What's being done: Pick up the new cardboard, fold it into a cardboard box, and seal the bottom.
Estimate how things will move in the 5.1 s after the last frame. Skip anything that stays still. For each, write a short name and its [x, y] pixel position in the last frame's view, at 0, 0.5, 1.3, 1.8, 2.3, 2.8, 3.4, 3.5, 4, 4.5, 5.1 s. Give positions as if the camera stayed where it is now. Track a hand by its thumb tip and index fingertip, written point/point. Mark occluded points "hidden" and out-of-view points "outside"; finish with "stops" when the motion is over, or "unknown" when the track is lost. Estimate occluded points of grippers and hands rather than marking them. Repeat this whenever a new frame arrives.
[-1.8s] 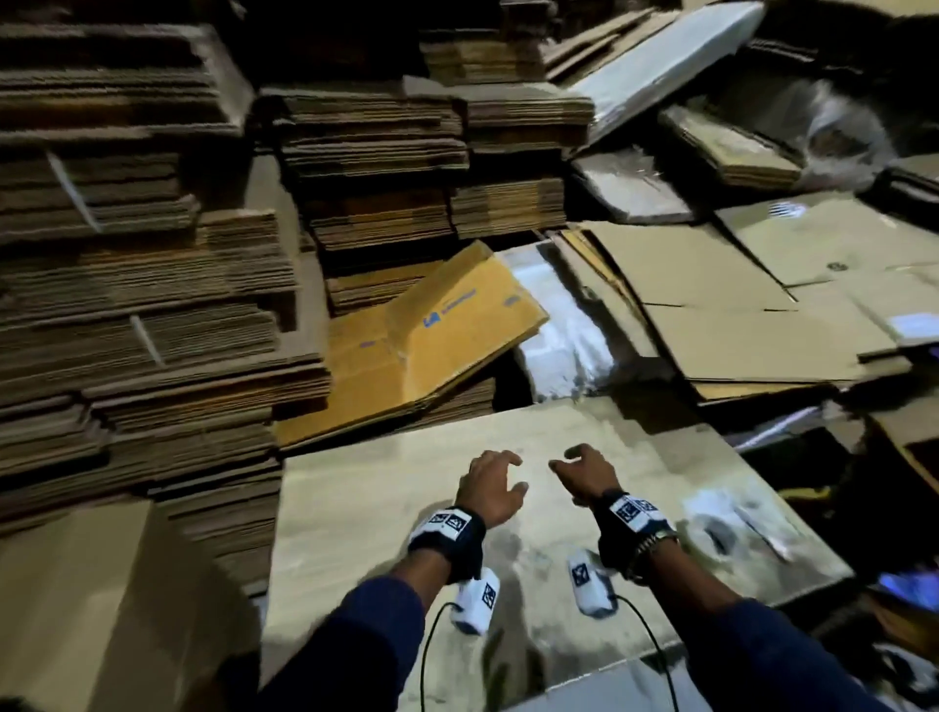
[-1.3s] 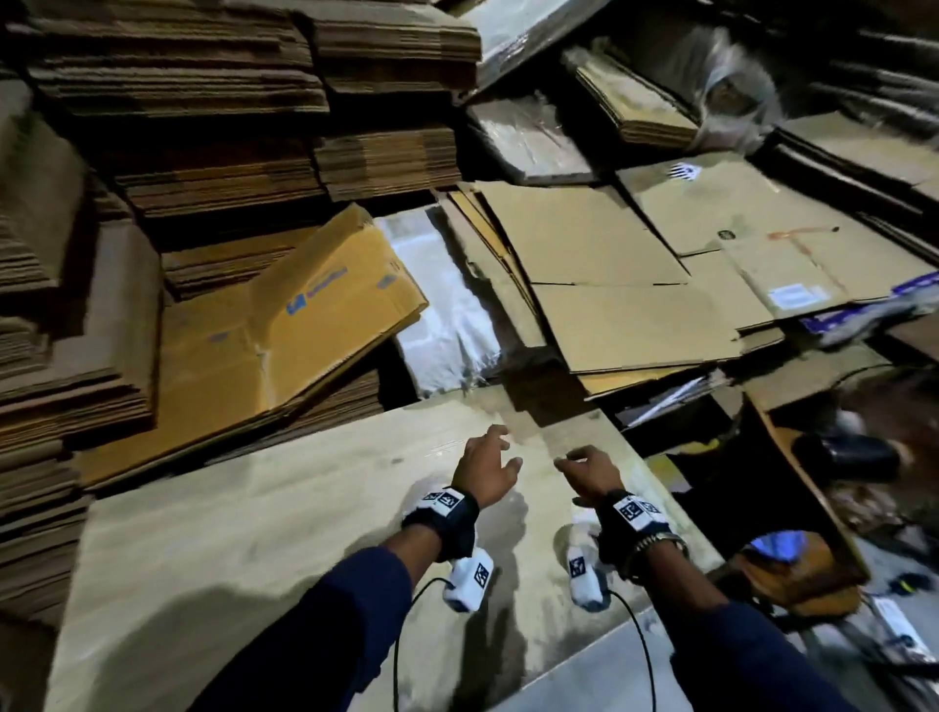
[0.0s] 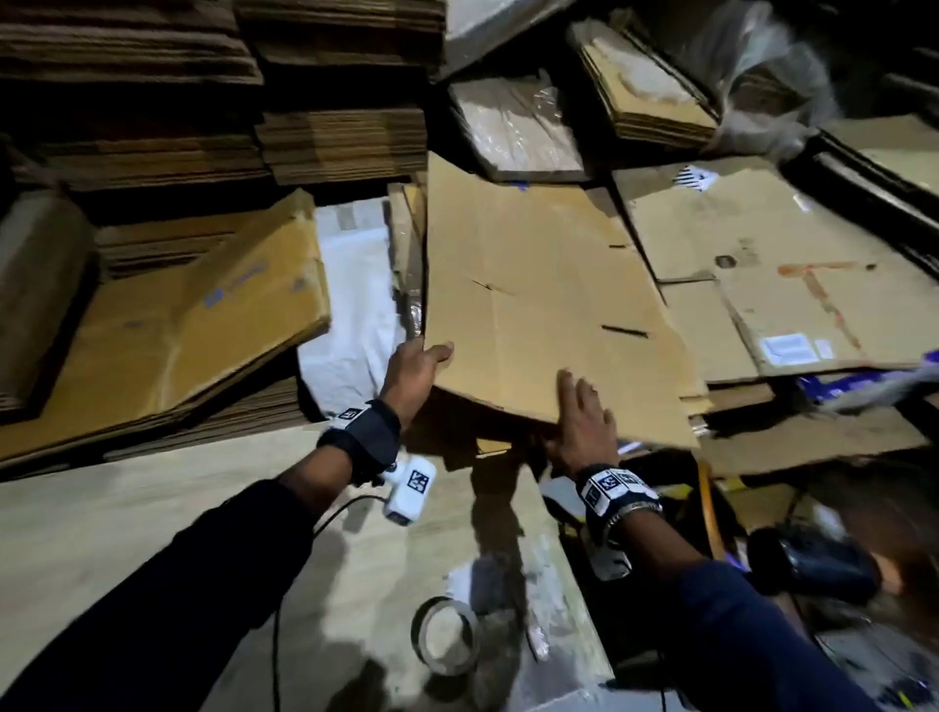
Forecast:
plain brown cardboard box: [543, 301] [271, 252] outside outside outside outside outside outside outside outside outside
left hand: [454, 341]/[451, 350] [218, 329]/[221, 323] outside outside outside outside outside outside outside outside outside
right hand: [546, 439]/[570, 372] [314, 461]/[343, 368] outside/[33, 636] outside outside [25, 533]/[62, 472] [87, 644]/[112, 571] [121, 670]/[143, 606] [240, 708]/[199, 614] outside outside/[170, 655]

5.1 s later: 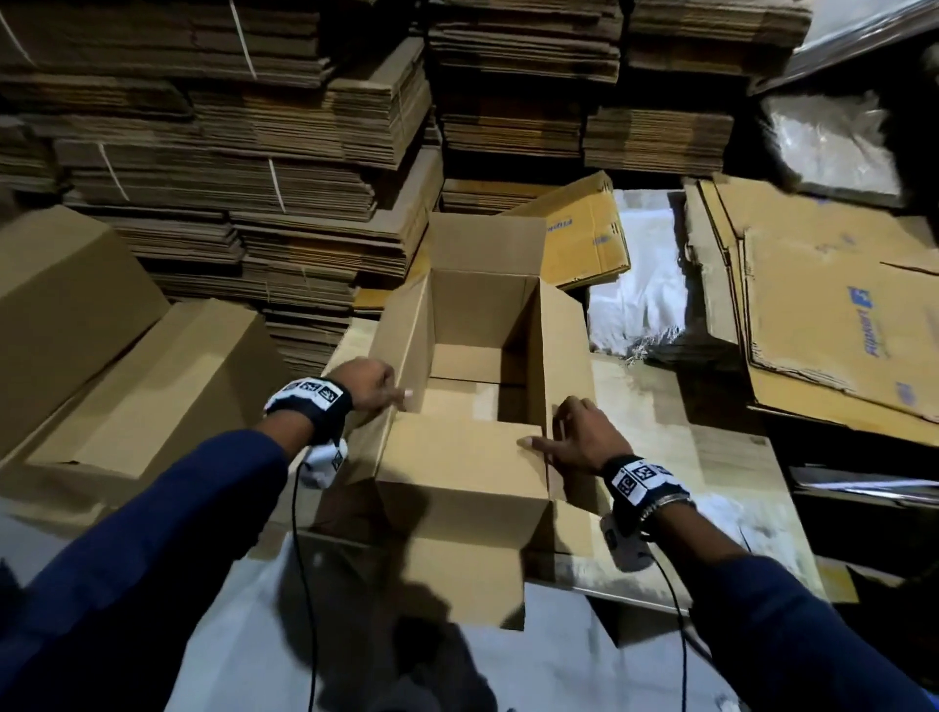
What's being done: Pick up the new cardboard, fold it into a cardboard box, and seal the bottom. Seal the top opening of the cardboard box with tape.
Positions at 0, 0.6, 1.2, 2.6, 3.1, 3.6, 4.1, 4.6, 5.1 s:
plain brown cardboard box: [469, 408] [469, 404] [466, 411] [491, 401] [472, 412] [464, 408] [474, 394] stops
roll of clear tape: [672, 527] [672, 527] [672, 527] [672, 527] [672, 527] [672, 527] [694, 523] [702, 529] [692, 472]
left hand: [410, 397]/[384, 396] [417, 332]/[413, 310] [417, 332]/[415, 308] [457, 439]/[456, 394] [458, 439]/[457, 395] [512, 414]/[517, 382] [663, 510]/[672, 501] [689, 557]/[698, 540] [689, 485]/[695, 456]
right hand: [525, 444]/[558, 422] [517, 307]/[541, 295] [515, 269]/[526, 282] [579, 332]/[579, 331] [475, 436]/[502, 398] [499, 440]/[522, 409] [681, 555]/[699, 567] [709, 573]/[724, 569] [717, 488]/[720, 492]

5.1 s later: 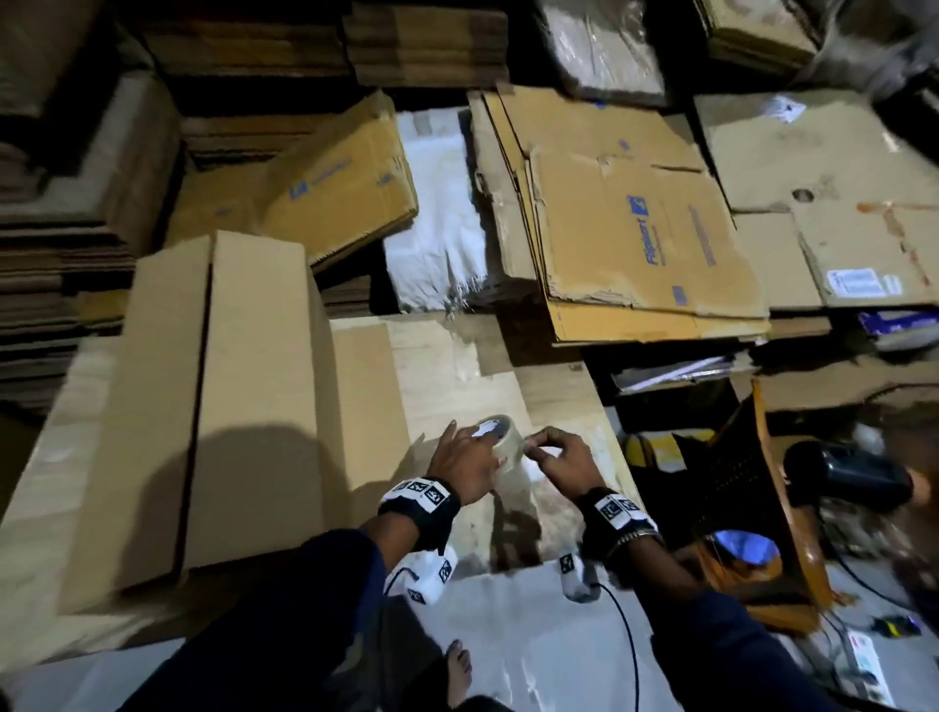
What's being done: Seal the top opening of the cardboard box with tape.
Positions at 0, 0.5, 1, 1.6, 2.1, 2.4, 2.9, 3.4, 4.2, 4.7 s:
plain brown cardboard box: [217, 415] [217, 415] [217, 415] [217, 415] [217, 415] [217, 415] [217, 415] [236, 419] [230, 416] [206, 411]
roll of clear tape: [497, 442] [279, 345] [154, 440] [170, 389] [194, 329] [207, 327] [219, 333] [171, 329] [161, 364] [163, 398]
left hand: [498, 455]/[502, 420] [308, 342]/[318, 327] [173, 447]/[179, 417] [170, 388]/[175, 386] [190, 321]/[189, 315] [196, 313]/[200, 314] [206, 324]/[215, 325] [191, 325]/[204, 341] [182, 358]/[207, 373] [188, 375]/[212, 401]
right hand: [525, 450]/[527, 453] [312, 311]/[309, 301] [166, 383]/[183, 387] [200, 341]/[212, 355] [214, 237]/[223, 251] [215, 241]/[229, 252] [247, 252]/[253, 255] [201, 258]/[232, 268] [209, 316]/[216, 274] [200, 337]/[201, 313]

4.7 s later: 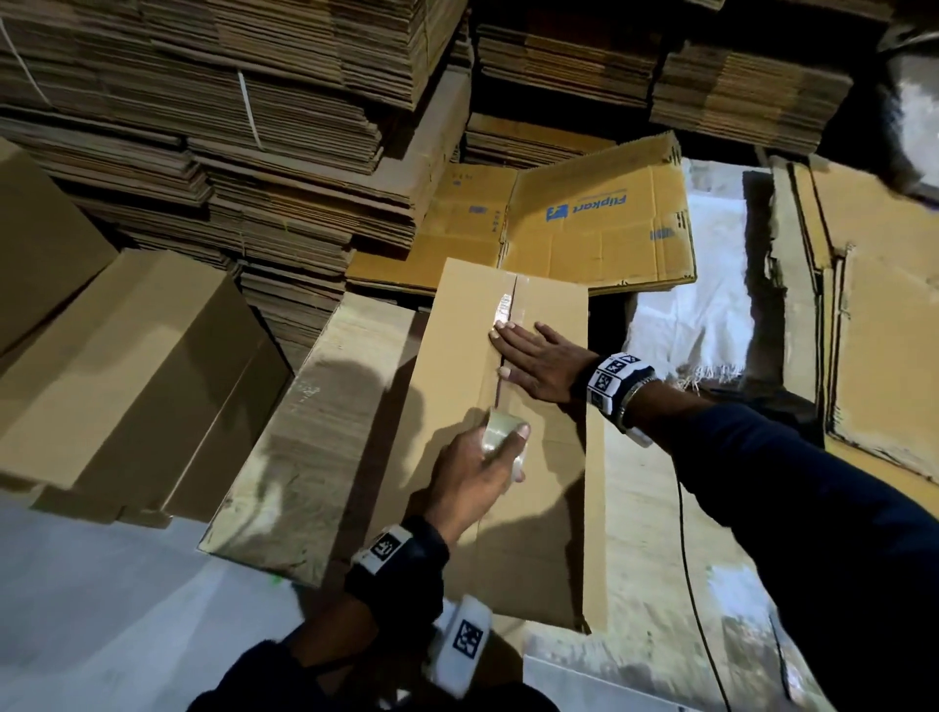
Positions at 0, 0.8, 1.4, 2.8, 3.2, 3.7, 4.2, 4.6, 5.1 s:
plain brown cardboard box: [491, 440] [496, 444] [502, 440] [496, 457] [501, 466] [507, 444] stops
roll of clear tape: [503, 440] [495, 466] [495, 470] [452, 672] [457, 631] [474, 601] [461, 617] [455, 627] [455, 627]
left hand: [524, 424]/[519, 445] [506, 472]/[509, 468] [497, 496]/[501, 496] [462, 691]/[469, 711] [463, 658]/[456, 630] [479, 617]/[473, 594] [469, 642]/[433, 608] outside/[657, 710] outside/[657, 650]
right hand: [505, 367]/[492, 332] [507, 407]/[489, 374] [481, 412]/[486, 371] [478, 487]/[491, 436] [462, 571]/[464, 500] [463, 581]/[465, 513] [488, 586]/[492, 532] [689, 655]/[686, 631] [791, 700]/[797, 663]

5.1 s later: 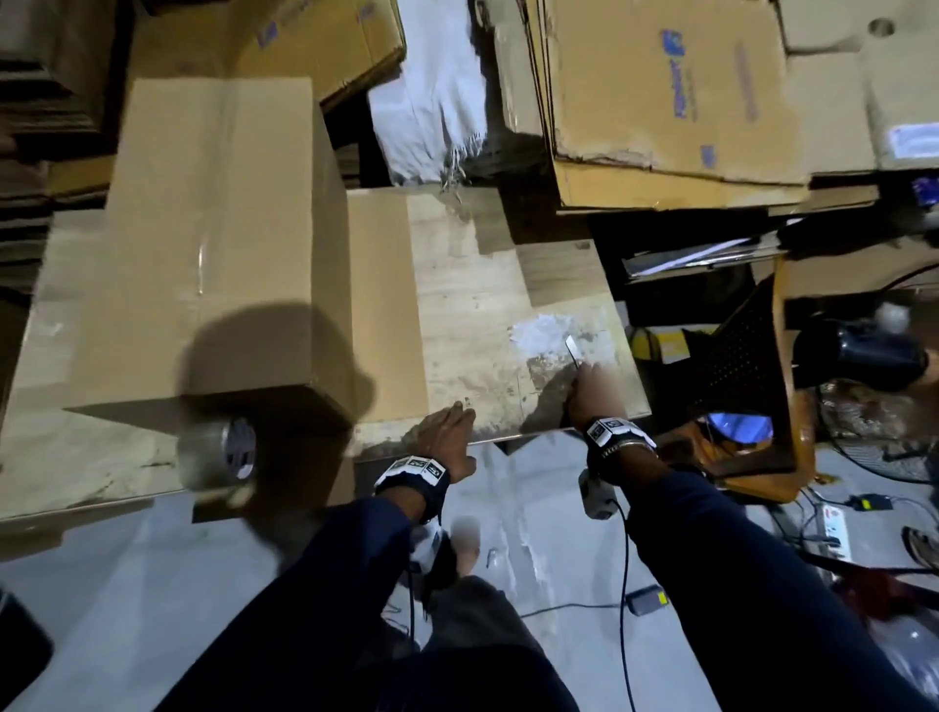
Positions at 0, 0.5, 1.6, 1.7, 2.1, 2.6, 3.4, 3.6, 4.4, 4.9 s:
plain brown cardboard box: [223, 272] [223, 272] [223, 272] [223, 272] [223, 272] [223, 272] [223, 272] [223, 272] [164, 285] [141, 299]
roll of clear tape: [217, 452] [217, 452] [222, 451] [221, 454] [217, 476] [199, 489] [121, 512] [123, 506] [81, 517] [77, 502]
small knife: [577, 358] [556, 365] [164, 349] [159, 351] [179, 373] [202, 434] [174, 342] [169, 353] [170, 346] [184, 286]
left hand: [473, 455]/[468, 405] [475, 440]/[472, 402] [210, 423]/[201, 418] [210, 426]/[195, 422] [194, 433]/[209, 430] [180, 440]/[199, 438] [16, 405]/[96, 400] [58, 404]/[122, 407] [36, 408]/[107, 407] [80, 469]/[100, 447]
right hand: [579, 392]/[584, 365] [549, 379]/[561, 385] [172, 359]/[190, 378] [170, 363]/[191, 383] [188, 391]/[191, 371] [204, 435]/[202, 426] [160, 350]/[171, 339] [145, 370]/[182, 337] [159, 409]/[191, 312] [196, 320]/[197, 274]

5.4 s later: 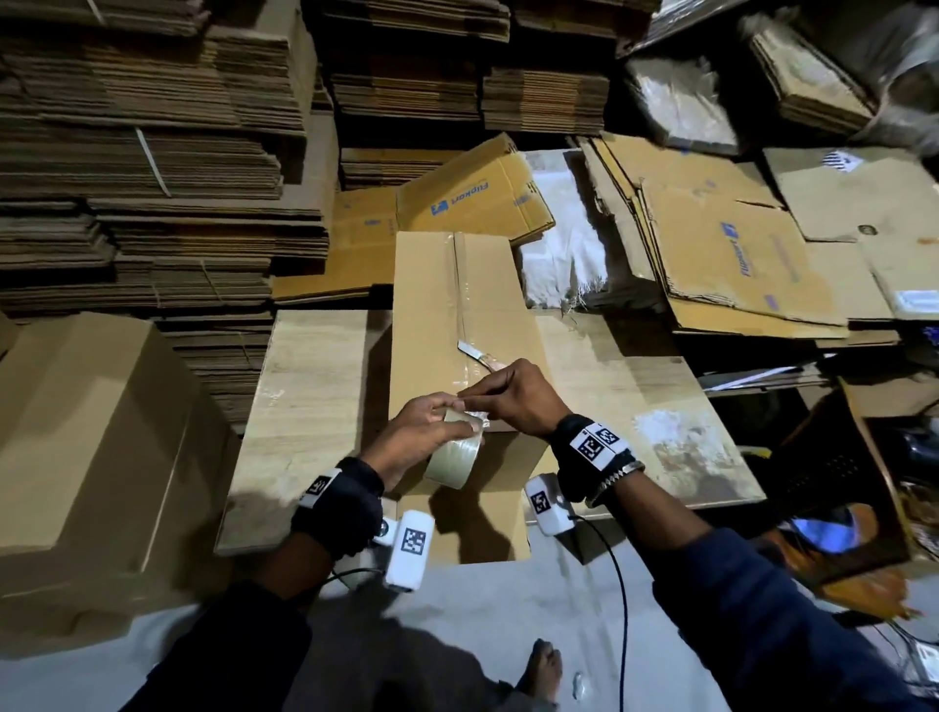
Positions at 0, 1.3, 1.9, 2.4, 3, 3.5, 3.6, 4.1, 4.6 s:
roll of clear tape: [455, 449] [364, 439] [364, 438] [363, 440] [366, 441] [409, 458] [414, 460] [422, 478] [404, 501]
left hand: [478, 427]/[469, 412] [384, 424]/[352, 448] [386, 428]/[378, 443] [382, 426]/[370, 439] [386, 430]/[369, 448] [421, 445]/[411, 451] [425, 444]/[419, 449] [450, 463]/[417, 489] [437, 471]/[425, 460]
right hand: [464, 402]/[462, 397] [560, 425]/[558, 434] [467, 391]/[466, 365] [400, 436]/[389, 395] [505, 454]/[508, 408] [539, 394]/[583, 386] [541, 392]/[591, 384] [569, 383]/[617, 391] [522, 369]/[528, 346]

